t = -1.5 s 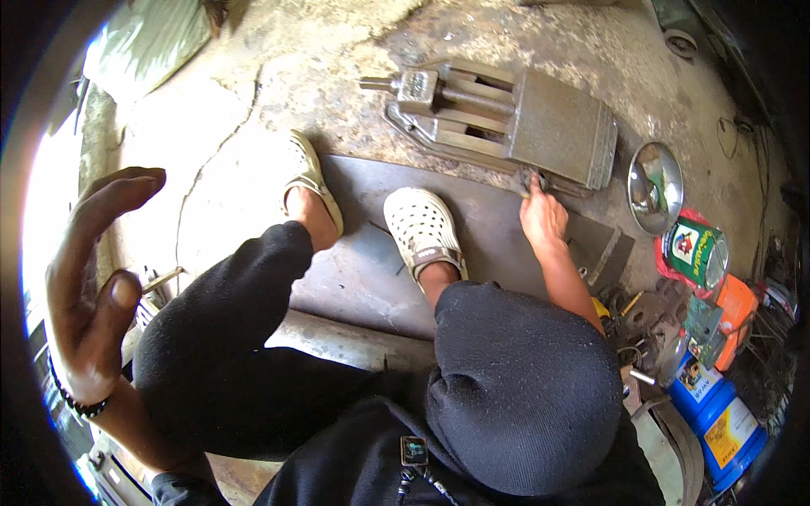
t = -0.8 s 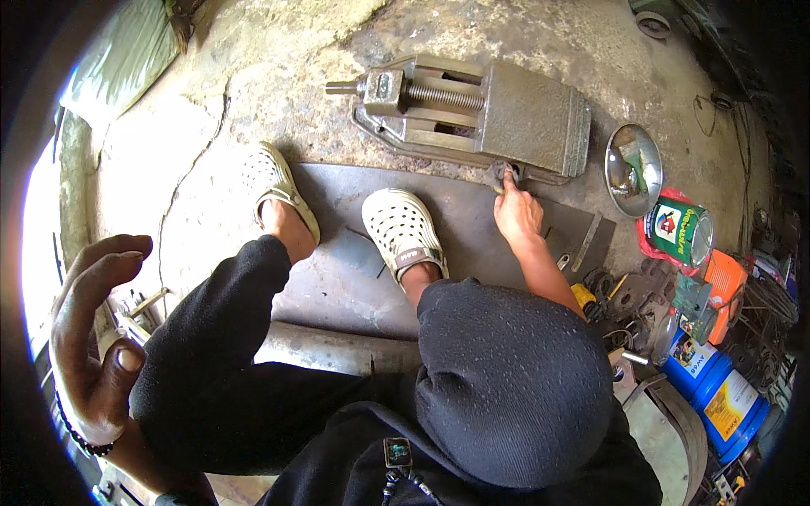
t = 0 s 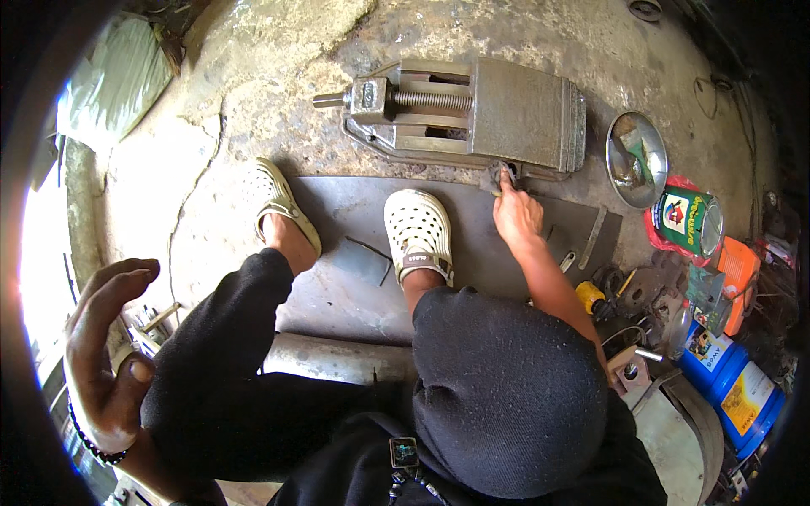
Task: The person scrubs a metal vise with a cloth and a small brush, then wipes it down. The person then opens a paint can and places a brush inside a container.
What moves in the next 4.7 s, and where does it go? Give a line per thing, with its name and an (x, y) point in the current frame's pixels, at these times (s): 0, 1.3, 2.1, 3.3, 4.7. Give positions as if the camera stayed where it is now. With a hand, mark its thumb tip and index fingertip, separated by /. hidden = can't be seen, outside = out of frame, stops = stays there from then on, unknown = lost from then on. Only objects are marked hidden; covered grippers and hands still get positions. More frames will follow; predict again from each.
grey cloth rag: (502, 176) (513, 180) (507, 171) (507, 174) (516, 187)
left hand: (150, 365)/(136, 273) (154, 340)/(145, 267) (177, 358)/(166, 282) (160, 336)/(153, 270) (161, 312)/(159, 259)
right hand: (500, 197)/(506, 169) (516, 204)/(522, 176) (497, 183)/(511, 171) (511, 191)/(515, 164) (518, 213)/(524, 182)

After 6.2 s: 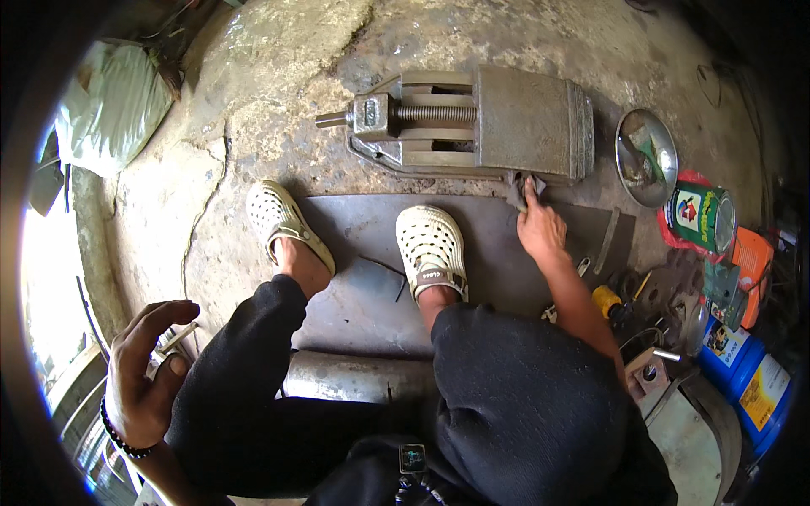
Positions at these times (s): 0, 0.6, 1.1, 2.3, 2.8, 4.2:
grey cloth rag: (521, 191) (521, 189) (520, 210) (509, 186) (520, 183) (253, 129)
left hand: (187, 358)/(181, 305) (190, 347)/(187, 294) (197, 345)/(189, 298) (187, 331)/(187, 295) (190, 329)/(188, 295) (229, 118)/(231, 111)
right hand: (524, 211)/(532, 175) (523, 210)/(530, 174) (520, 223)/(527, 192) (505, 206)/(515, 172) (529, 201)/(524, 170) (239, 103)/(240, 80)

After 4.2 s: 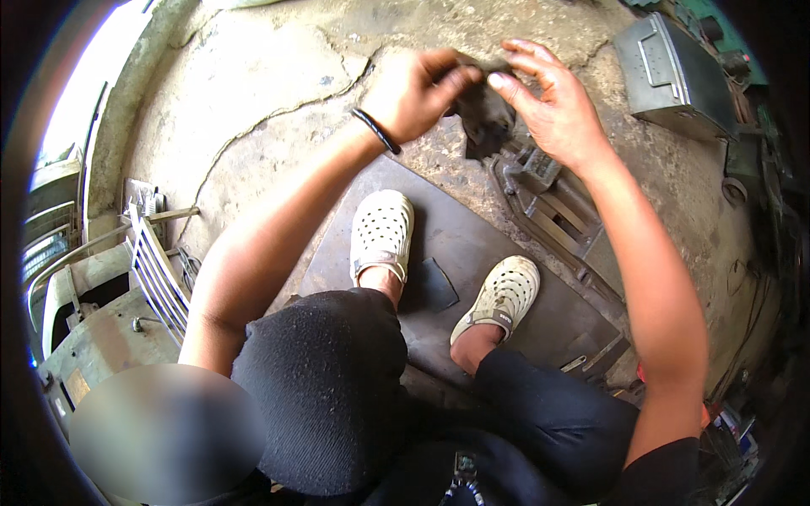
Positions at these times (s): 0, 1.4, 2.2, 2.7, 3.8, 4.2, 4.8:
grey cloth rag: (483, 111) (483, 158) (462, 138) (461, 131) (486, 139) (495, 135) (482, 130)
left hand: (474, 81)/(470, 72) (502, 162)/(498, 164) (516, 153)/(512, 145) (502, 168)/(510, 156) (509, 176)/(506, 172) (490, 178)/(503, 172) (501, 162)/(506, 153)
right hand: (503, 84)/(506, 60) (572, 138)/(570, 140) (574, 145)/(570, 144) stops

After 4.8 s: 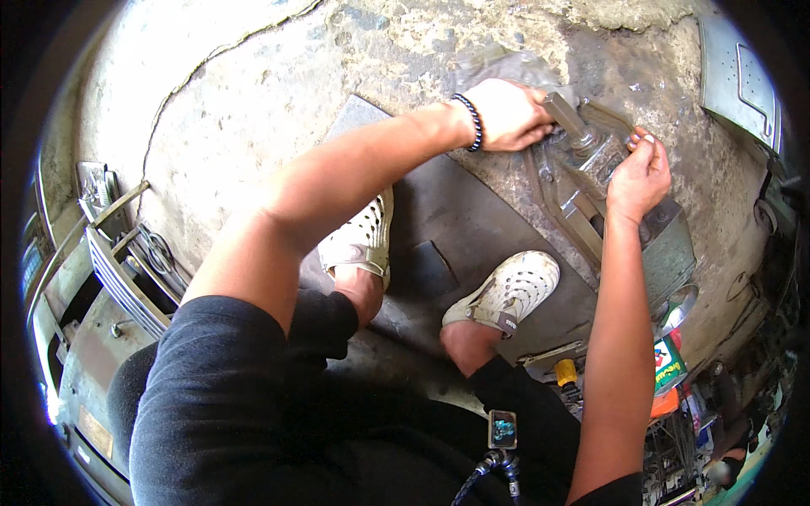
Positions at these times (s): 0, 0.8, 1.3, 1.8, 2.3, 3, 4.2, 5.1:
grey cloth rag: (519, 76) (518, 90) (523, 86) (533, 95) (532, 89) (520, 94) (491, 54) (566, 92)
left hand: (541, 129)/(548, 116) (537, 149)/(554, 130) (511, 137)/(536, 110) (511, 136)/(526, 126) (539, 151)/(527, 142) (530, 154)/(549, 138) (484, 101)/(476, 92) (553, 93)/(573, 105)

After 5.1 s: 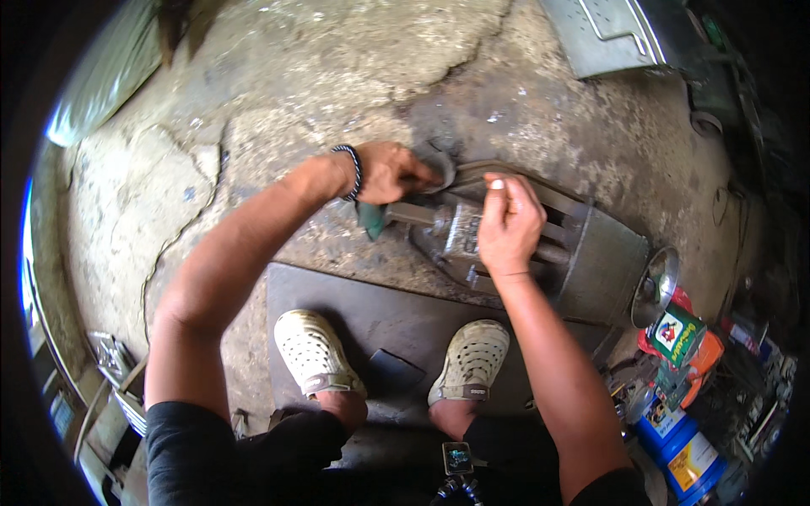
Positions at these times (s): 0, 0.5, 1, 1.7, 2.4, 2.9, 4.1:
grey cloth rag: (424, 175) (371, 119) (455, 119) (433, 154) (567, 97) (435, 161) (648, 201)
left hand: (411, 184)/(437, 180) (359, 104)/(366, 94) (419, 146)/(436, 109) (413, 166)/(411, 144) (534, 116)/(540, 85) (409, 165)/(403, 144) (576, 148)/(600, 136)
right hand: (498, 182)/(492, 181) (481, 191)/(476, 184) (545, 184)/(542, 156) (610, 280)/(610, 259) (623, 208)/(627, 179) (622, 220)/(623, 195) (658, 218)/(653, 192)

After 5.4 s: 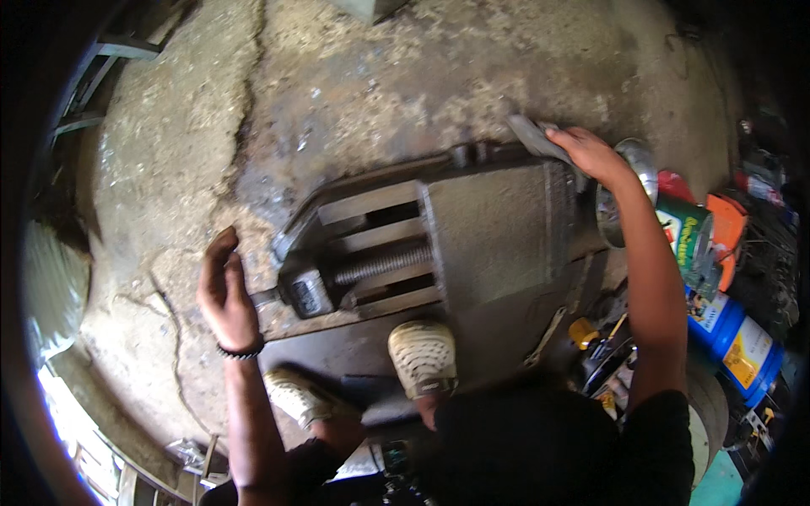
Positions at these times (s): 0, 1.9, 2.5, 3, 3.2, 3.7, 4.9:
grey cloth rag: (539, 139) (377, 358) (415, 259) (407, 262) (413, 261) (379, 289) (407, 306)
left hand: (231, 257)/(231, 236) outside outside outside outside outside outside
right hand: (560, 129)/(559, 135) (386, 360)/(382, 342) (413, 263)/(439, 234) (394, 269)/(420, 246) (411, 267)/(426, 251) (384, 289)/(393, 254) (409, 324)/(394, 284)

